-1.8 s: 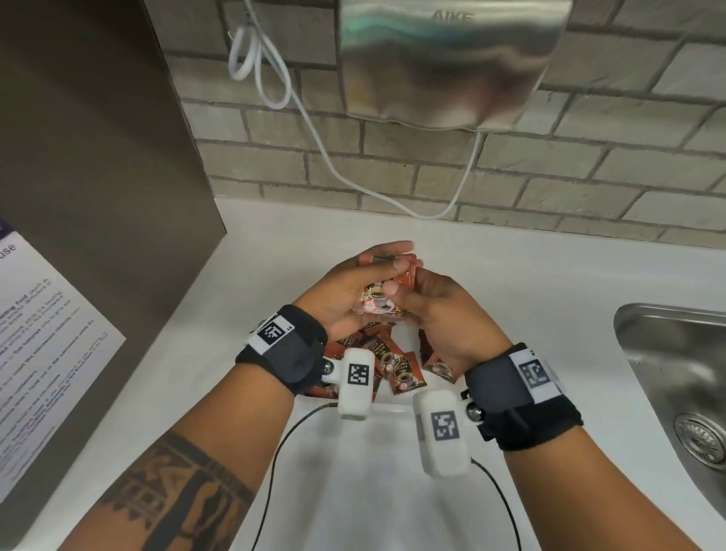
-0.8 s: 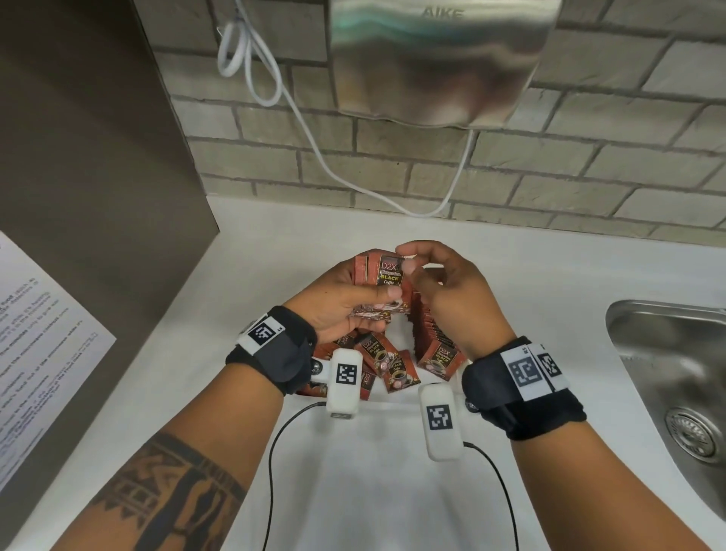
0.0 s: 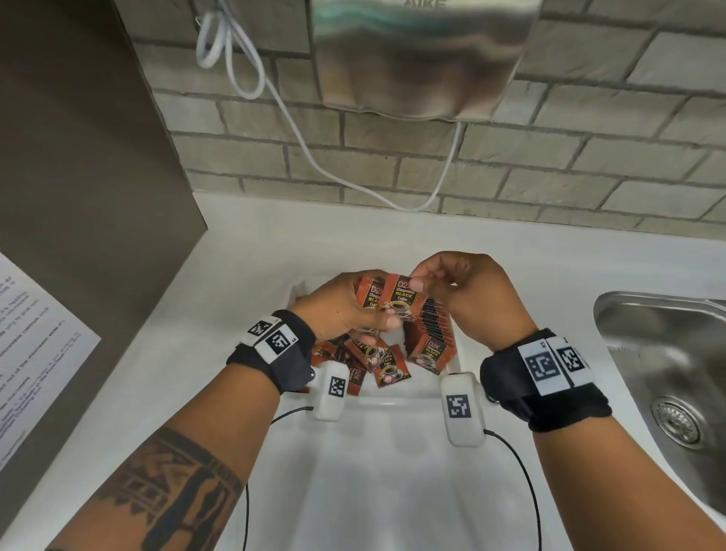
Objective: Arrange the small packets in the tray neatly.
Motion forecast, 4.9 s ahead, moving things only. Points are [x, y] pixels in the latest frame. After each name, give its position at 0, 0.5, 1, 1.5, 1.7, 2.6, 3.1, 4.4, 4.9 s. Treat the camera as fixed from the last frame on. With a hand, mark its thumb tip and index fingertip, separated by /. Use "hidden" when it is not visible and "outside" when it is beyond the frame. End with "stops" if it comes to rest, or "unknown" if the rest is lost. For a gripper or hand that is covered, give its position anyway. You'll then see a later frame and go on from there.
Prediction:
stack of orange coffee packets: [383, 293] [407, 361] [425, 374] [422, 374] [420, 373] [386, 337] [423, 368] [416, 340] hidden
orange coffee packet: [403, 298] [431, 352] [436, 353] [435, 351] [437, 353] [435, 349] hidden hidden hidden
left hand: [400, 320]/[403, 292] [403, 386]/[413, 367] [409, 394]/[405, 380] [410, 394]/[406, 377] [410, 391]/[407, 374] [390, 359]/[396, 350] [432, 385]/[419, 379] [423, 373]/[431, 358] [399, 361]/[402, 354]
right hand: [415, 279]/[414, 282] [440, 340]/[440, 338] [440, 353]/[441, 347] [441, 348]/[440, 339] [446, 342]/[444, 338] [450, 336]/[450, 337] [444, 352]/[439, 348] [435, 341]/[435, 335] [453, 349]/[447, 346]

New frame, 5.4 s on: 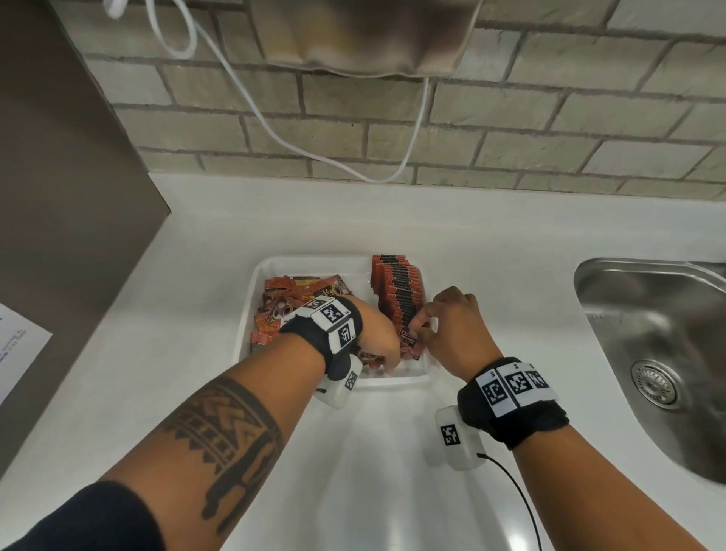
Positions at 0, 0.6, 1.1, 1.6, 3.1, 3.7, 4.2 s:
left hand: [392, 372]/[377, 370] [393, 372]/[380, 371] [350, 329]/[345, 332] [315, 337]/[318, 331] [321, 315]/[323, 305] [315, 318]/[307, 318] [302, 304]/[307, 309]
right hand: [415, 334]/[411, 330] [418, 320]/[413, 313] [419, 314]/[407, 317] [329, 356]/[347, 323] [324, 352]/[332, 333] [329, 341]/[342, 306] [329, 333]/[338, 300]

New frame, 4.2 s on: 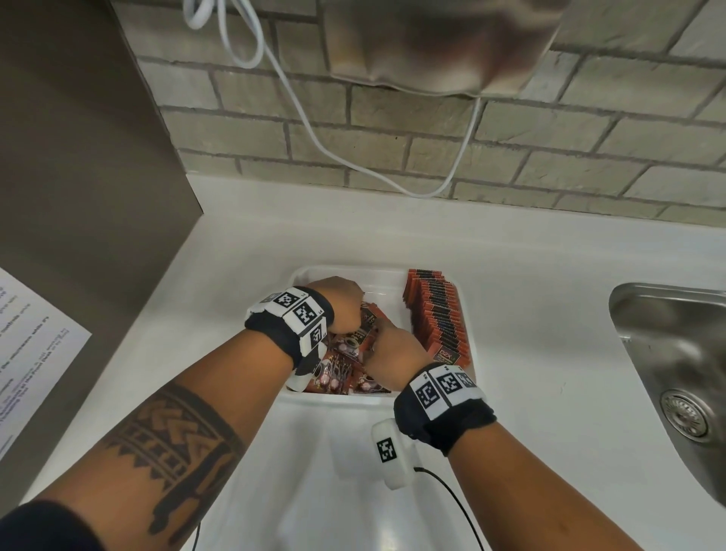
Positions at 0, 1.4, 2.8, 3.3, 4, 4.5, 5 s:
orange coffee packet: hidden [388, 269] [392, 287] [392, 287] hidden hidden hidden
small bunch of orange coffee packets: [361, 332] [350, 297] [367, 272] [379, 255] hidden hidden hidden
left hand: [339, 317]/[342, 322] [355, 300]/[345, 307] [404, 270]/[374, 281] [395, 279]/[394, 268] [396, 313]/[377, 317] [396, 308]/[377, 314] [390, 310]/[374, 316]
right hand: [366, 348]/[374, 314] [404, 254]/[399, 256] [389, 271]/[391, 267] [397, 248]/[398, 247] [409, 271]/[400, 281] [408, 273]/[398, 277] [406, 264]/[398, 260]

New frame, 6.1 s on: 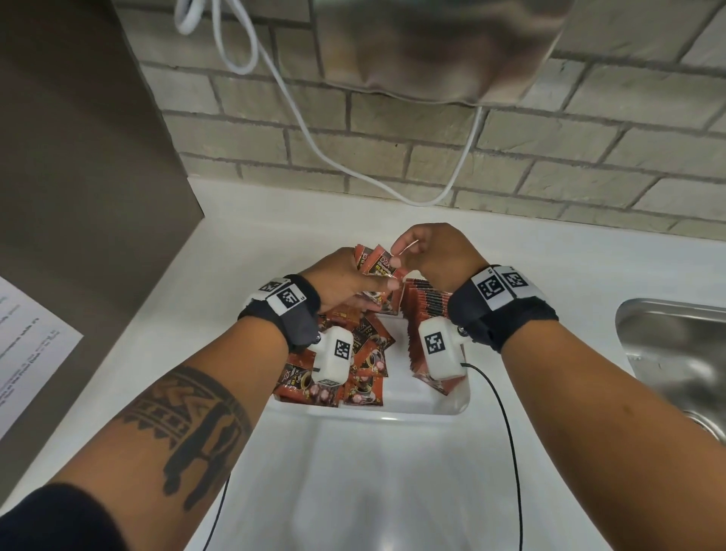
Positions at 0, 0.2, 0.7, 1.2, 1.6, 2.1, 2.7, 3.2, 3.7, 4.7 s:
small bunch of orange coffee packets: [374, 268] [377, 262] hidden hidden hidden hidden [377, 283] hidden hidden [382, 283]
left hand: [399, 286]/[397, 274] [400, 284]/[398, 272] [385, 328]/[370, 329] [390, 322]/[372, 326] [391, 322]/[374, 327] [390, 325]/[376, 329] [389, 308]/[387, 306] [388, 324]/[367, 325] [394, 328]/[373, 331] [385, 311]/[394, 304]
right hand: [392, 262]/[394, 256] [392, 258]/[395, 256] [398, 272]/[397, 270] [395, 277]/[388, 280] [401, 281]/[389, 282] [405, 276]/[398, 273] [392, 272]/[391, 270] [411, 282]/[401, 290] [408, 283]/[395, 292] [393, 280]/[390, 276]

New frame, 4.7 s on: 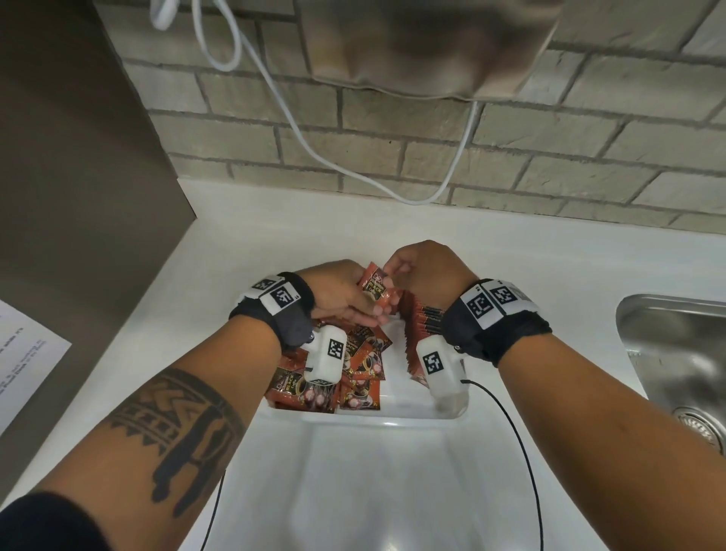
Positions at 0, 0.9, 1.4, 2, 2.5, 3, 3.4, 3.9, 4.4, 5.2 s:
small bunch of orange coffee packets: [377, 284] [381, 296] stops
right hand: [387, 281]/[385, 277] [392, 284]/[385, 293] [396, 285]/[385, 292] [398, 273]/[384, 278] [411, 276]/[393, 281] [353, 358]/[370, 338] [338, 346]/[383, 314] [354, 341]/[383, 307] [346, 350]/[378, 319] [359, 349]/[369, 338]

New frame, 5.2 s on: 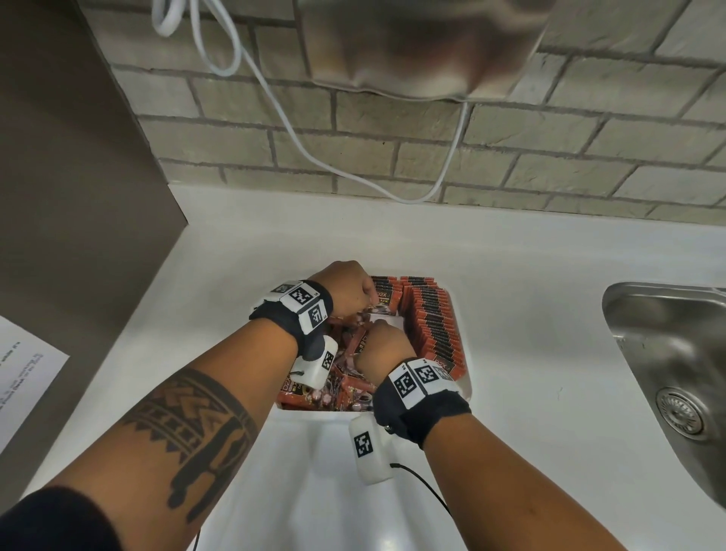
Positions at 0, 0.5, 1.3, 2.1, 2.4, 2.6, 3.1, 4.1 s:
handful of orange coffee packets: [354, 344] [356, 342] [357, 355] [357, 352] [362, 346] [365, 340] [371, 341] [378, 298]
left hand: [364, 295]/[376, 304] [366, 295]/[380, 296] [370, 287]/[381, 288] [371, 296]/[378, 302] [373, 298]/[376, 303] [371, 301]/[376, 304] [373, 299]/[380, 304] [379, 278]/[390, 278]
right hand: [362, 347]/[371, 336] [362, 354]/[370, 337] [354, 367]/[367, 346] [354, 364]/[369, 344] [358, 359]/[371, 342] [364, 358]/[374, 342] [373, 354]/[384, 336] [383, 281]/[383, 283]

